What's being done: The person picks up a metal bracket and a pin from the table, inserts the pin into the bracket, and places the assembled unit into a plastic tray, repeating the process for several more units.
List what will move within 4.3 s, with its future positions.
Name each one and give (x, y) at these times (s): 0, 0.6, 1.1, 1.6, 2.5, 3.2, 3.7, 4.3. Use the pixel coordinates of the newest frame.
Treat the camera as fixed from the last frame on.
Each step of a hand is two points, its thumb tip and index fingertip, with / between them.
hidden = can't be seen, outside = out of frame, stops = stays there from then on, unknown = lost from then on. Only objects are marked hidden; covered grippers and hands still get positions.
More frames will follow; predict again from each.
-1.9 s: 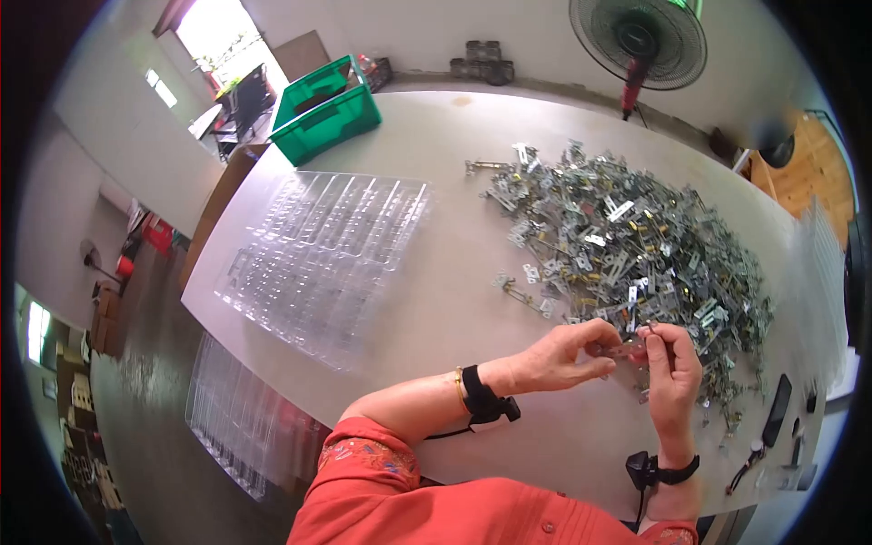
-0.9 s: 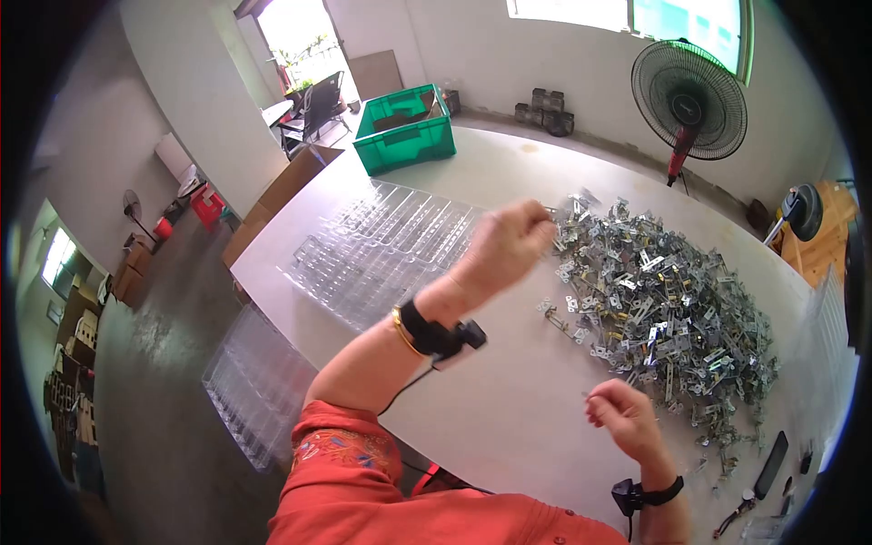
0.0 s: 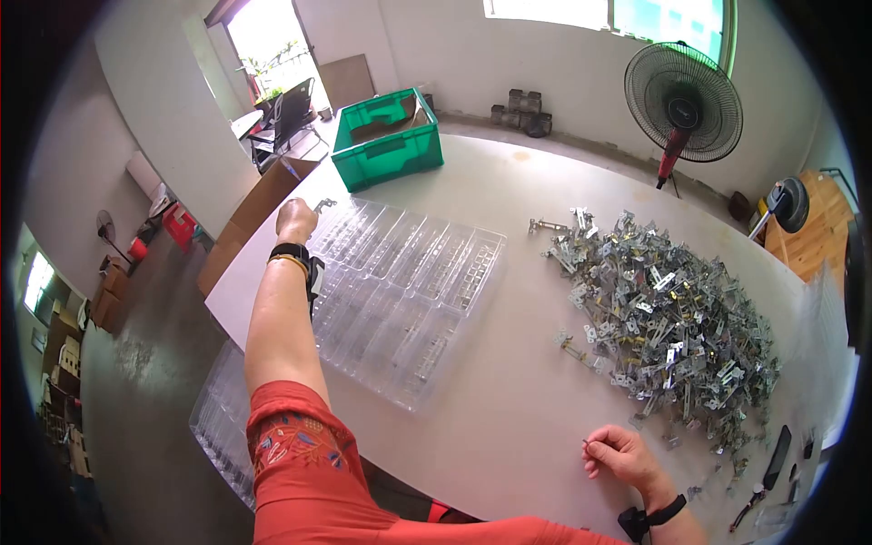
metal bracket: (322, 206) (329, 214) (348, 225) stops
thin metal pin: (585, 441) (584, 439) (581, 439) (580, 442) (583, 459) (505, 497) (514, 478) (527, 484)
left hand: (308, 214)/(304, 216) (320, 221)/(313, 218) (335, 205)/(329, 205) (556, 205)/(540, 210) (564, 302)/(579, 297) (579, 275)/(592, 263) (590, 272)/(600, 262) (551, 299)/(554, 298)
right hand: (592, 446)/(588, 447) (592, 443)/(586, 443) (590, 441)/(583, 443) (590, 445)/(583, 450) (594, 461)/(584, 464) (520, 497)/(516, 500) (528, 480)/(518, 484) (540, 484)/(531, 487)

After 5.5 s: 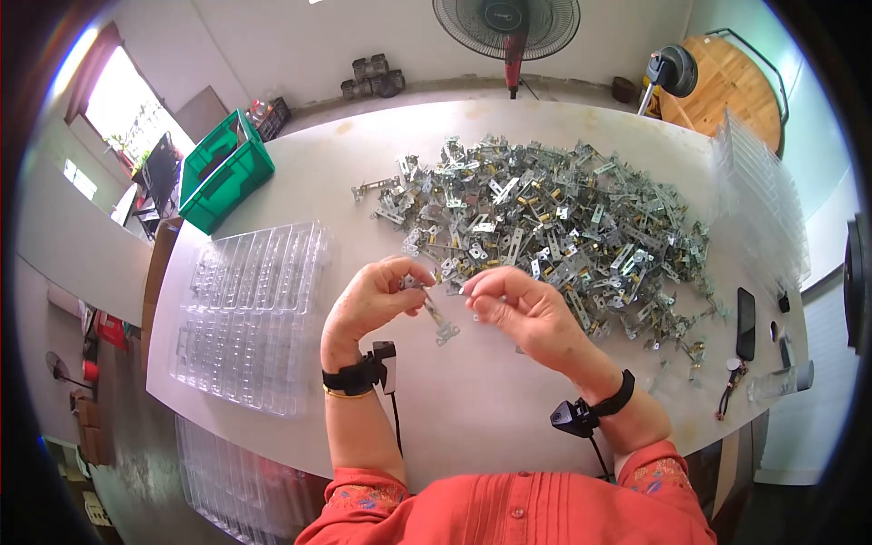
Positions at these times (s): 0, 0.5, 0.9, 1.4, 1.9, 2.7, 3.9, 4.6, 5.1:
thin metal pin: (462, 290) (473, 287) (475, 283) (470, 289) (501, 263) (506, 263) stops
metal bracket: (431, 308) (466, 270) (479, 263) (474, 265) (487, 260) (489, 263) hidden (485, 261) (490, 266)
left hand: (422, 297)/(428, 286) (466, 258)/(469, 224) (464, 251)/(478, 242) (469, 247)/(489, 254) (481, 254)/(485, 262) (486, 263)/(484, 264) unknown
right hand: (478, 307)/(472, 303) (481, 290)/(475, 293) (484, 285)/(480, 290) (483, 293)/(482, 299) (512, 270)/(512, 270) (517, 267)/(520, 255) (518, 262)/(518, 267) (521, 267)/(528, 271) (522, 264)/(518, 266)

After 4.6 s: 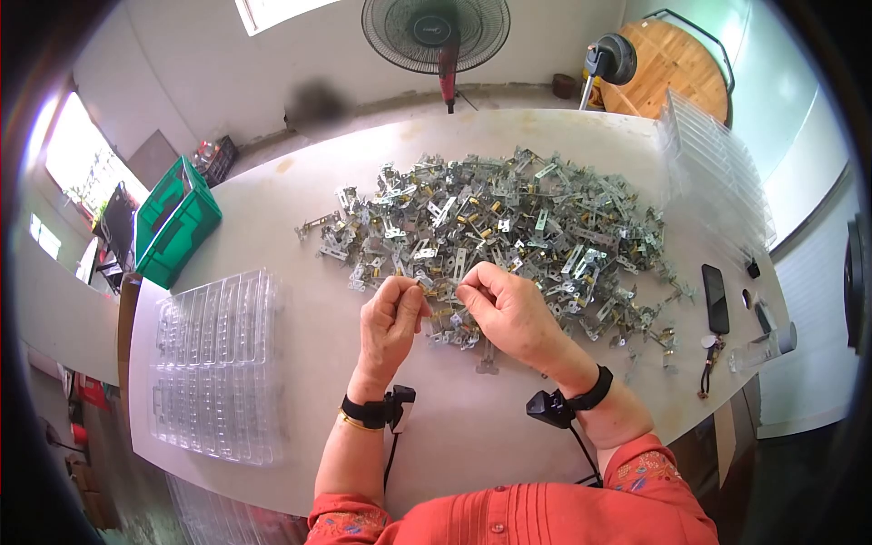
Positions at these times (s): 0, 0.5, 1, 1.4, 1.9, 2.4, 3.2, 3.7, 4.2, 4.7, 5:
metal bracket: (428, 289) (434, 293) (448, 302) (439, 295) (431, 306) (426, 280) (431, 289) (436, 292) (437, 293) (426, 287) (426, 288)
left hand: (417, 288)/(421, 297) (425, 292)/(429, 298) (442, 304)/(442, 310) (436, 298)/(439, 310) (415, 282)/(445, 303) (415, 288)/(422, 256) (419, 289)/(434, 287) (437, 299)/(440, 294) (451, 305)/(450, 300) (410, 284)/(427, 281) (413, 286)/(430, 283)
right hand: (463, 291)/(471, 294) (464, 288)/(461, 290) (462, 287)/(462, 300) (469, 282)/(474, 283) (461, 298)/(463, 295) (473, 264)/(465, 272) (451, 297)/(453, 301) (454, 298)/(455, 286) (459, 298)/(461, 295) (461, 285)/(460, 288) (458, 291)/(458, 294)

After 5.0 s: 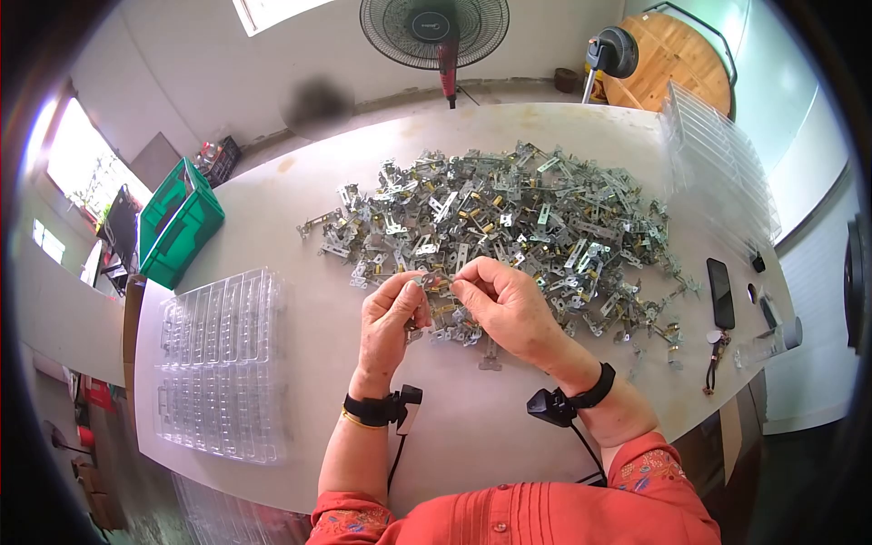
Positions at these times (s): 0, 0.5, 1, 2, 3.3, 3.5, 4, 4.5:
metal bracket: (426, 285) (427, 286) (444, 291) (442, 285) (439, 258) (443, 262) (453, 272) (451, 272)
left hand: (414, 283)/(431, 279) (415, 287)/(429, 282) (435, 296)/(442, 290) (446, 293)/(440, 284) (433, 287)/(440, 272) (438, 292)/(436, 270) stops
right hand: (459, 287)/(459, 290) (462, 288)/(466, 290) (465, 286)/(463, 282) (459, 283)/(457, 284) (473, 273)/(473, 273) (466, 287)/(470, 287) (464, 292)/(469, 291) (466, 296)/(472, 297)

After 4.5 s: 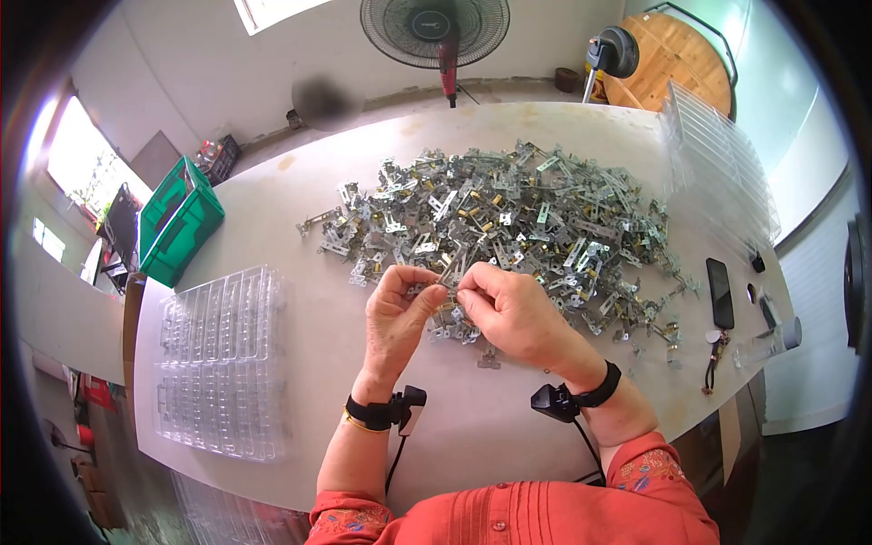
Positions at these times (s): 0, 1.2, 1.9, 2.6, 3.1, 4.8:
thin metal pin: (454, 290) (468, 256) (426, 407) (428, 423) (430, 425) hidden
metal bracket: (450, 270) (456, 290) (410, 263) (399, 248) (212, 267) (167, 392)
left hand: (440, 291)/(432, 277) (456, 303)/(443, 288) (424, 276)/(413, 270) (407, 261)/(400, 259) (219, 265)/(218, 267) (168, 398)/(164, 398)
right hand: (465, 294)/(471, 295) (476, 258)/(472, 261) (434, 395)/(433, 399) (439, 423)/(437, 429) (440, 421)/(440, 428) unknown

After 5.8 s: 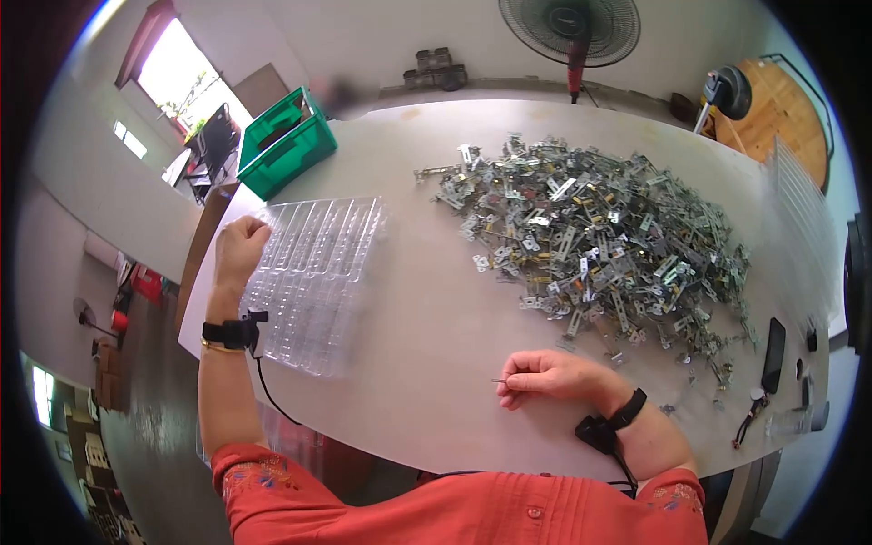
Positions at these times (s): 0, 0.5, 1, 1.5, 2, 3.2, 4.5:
thin metal pin: (497, 380) (502, 400) (501, 407) (502, 404) (501, 402) (503, 401) (519, 379)
metal bracket: hidden hidden (496, 260) (496, 260) (496, 260) (496, 260) (535, 270)
left hand: (266, 227)/(263, 228) (599, 280)/(607, 270) (503, 221)/(504, 217) (475, 223)/(472, 220) (464, 221)/(459, 221) (494, 229)/(497, 223) (526, 276)/(532, 272)
right hand: (509, 378)/(506, 387) (512, 396)/(510, 401) (516, 406)/(509, 406) (518, 404)/(512, 406) (515, 402)/(512, 408) (517, 399)/(511, 404) (530, 378)/(519, 385)

